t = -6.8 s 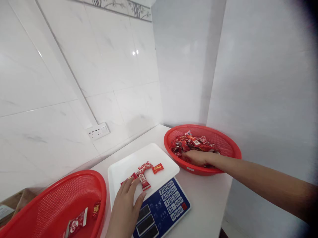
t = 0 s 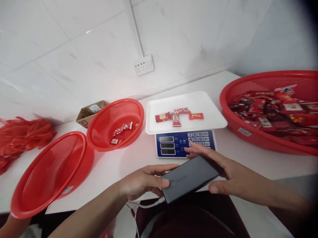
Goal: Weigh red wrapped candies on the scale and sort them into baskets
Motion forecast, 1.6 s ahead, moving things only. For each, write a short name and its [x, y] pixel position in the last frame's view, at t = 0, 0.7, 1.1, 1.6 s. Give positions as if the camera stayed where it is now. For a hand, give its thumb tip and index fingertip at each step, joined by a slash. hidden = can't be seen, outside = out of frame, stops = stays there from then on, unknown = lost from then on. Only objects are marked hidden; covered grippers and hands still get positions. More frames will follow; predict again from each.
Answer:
left hand: [172, 185]/[180, 167] [173, 168]/[185, 166] [169, 161]/[176, 179] [168, 165]/[178, 178]
right hand: [204, 187]/[189, 145] [198, 164]/[188, 147] [196, 158]/[185, 151] [193, 161]/[183, 149]

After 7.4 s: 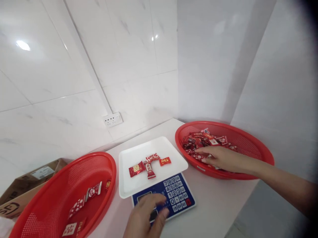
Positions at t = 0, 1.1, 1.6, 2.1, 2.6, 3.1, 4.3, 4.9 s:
red polka-dot candy: hidden hidden hidden hidden [183, 135] [149, 171] [162, 161] [155, 167]
orange-red candy: hidden hidden hidden hidden [183, 151] [146, 192] [124, 184] [120, 183]

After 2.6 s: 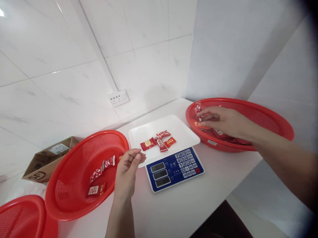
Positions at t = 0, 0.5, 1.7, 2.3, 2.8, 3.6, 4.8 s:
red polka-dot candy: [199, 109] [162, 144] [174, 136] [166, 141] stops
orange-red candy: [200, 124] [163, 160] [141, 154] [138, 153] [142, 156] [184, 201] [187, 200]
left hand: [139, 154]/[139, 151] [166, 162]/[159, 147] [143, 154]/[140, 150] [139, 153]/[135, 149] [143, 156]/[140, 153] [155, 165]/[156, 165] [181, 148]/[173, 132]
right hand: [200, 122]/[197, 117] [170, 159]/[165, 153] [177, 140]/[174, 131] [185, 142]/[180, 137] [184, 146]/[179, 143] [185, 208]/[191, 213] [188, 205]/[196, 213]

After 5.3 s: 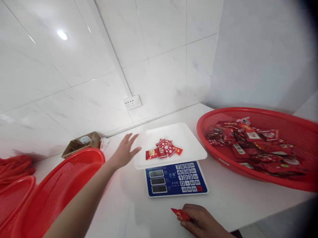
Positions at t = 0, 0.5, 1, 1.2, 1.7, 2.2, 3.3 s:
red plastic basket: [62, 192] [79, 185] [101, 161] stops
red candy with gold label: [152, 154] [152, 154] [152, 154] [152, 154] [149, 157] [145, 161] [149, 154]
red polka-dot candy: [169, 148] [169, 148] [169, 148] [169, 148] [165, 147] [158, 151] [126, 153]
orange-red candy: [180, 214] [180, 213] [180, 213] [180, 212] [180, 213] [180, 213] [169, 151]
left hand: [140, 148]/[137, 135] [118, 168]/[113, 155] [135, 158]/[134, 146] [156, 157]/[155, 144] [169, 156]/[166, 143] [156, 145]/[152, 136] [147, 148]/[147, 141]
right hand: [178, 218]/[187, 230] [179, 217]/[188, 229] [178, 216]/[187, 228] [178, 216]/[186, 228] [178, 216]/[185, 228] [178, 216]/[186, 228] [168, 195]/[170, 204]

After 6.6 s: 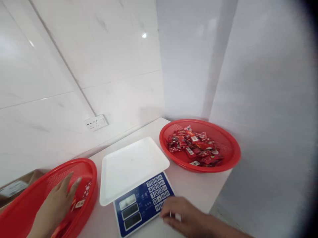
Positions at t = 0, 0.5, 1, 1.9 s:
right hand: [163, 217]/[160, 219] [205, 170]/[191, 143] [186, 138]/[183, 129] unknown

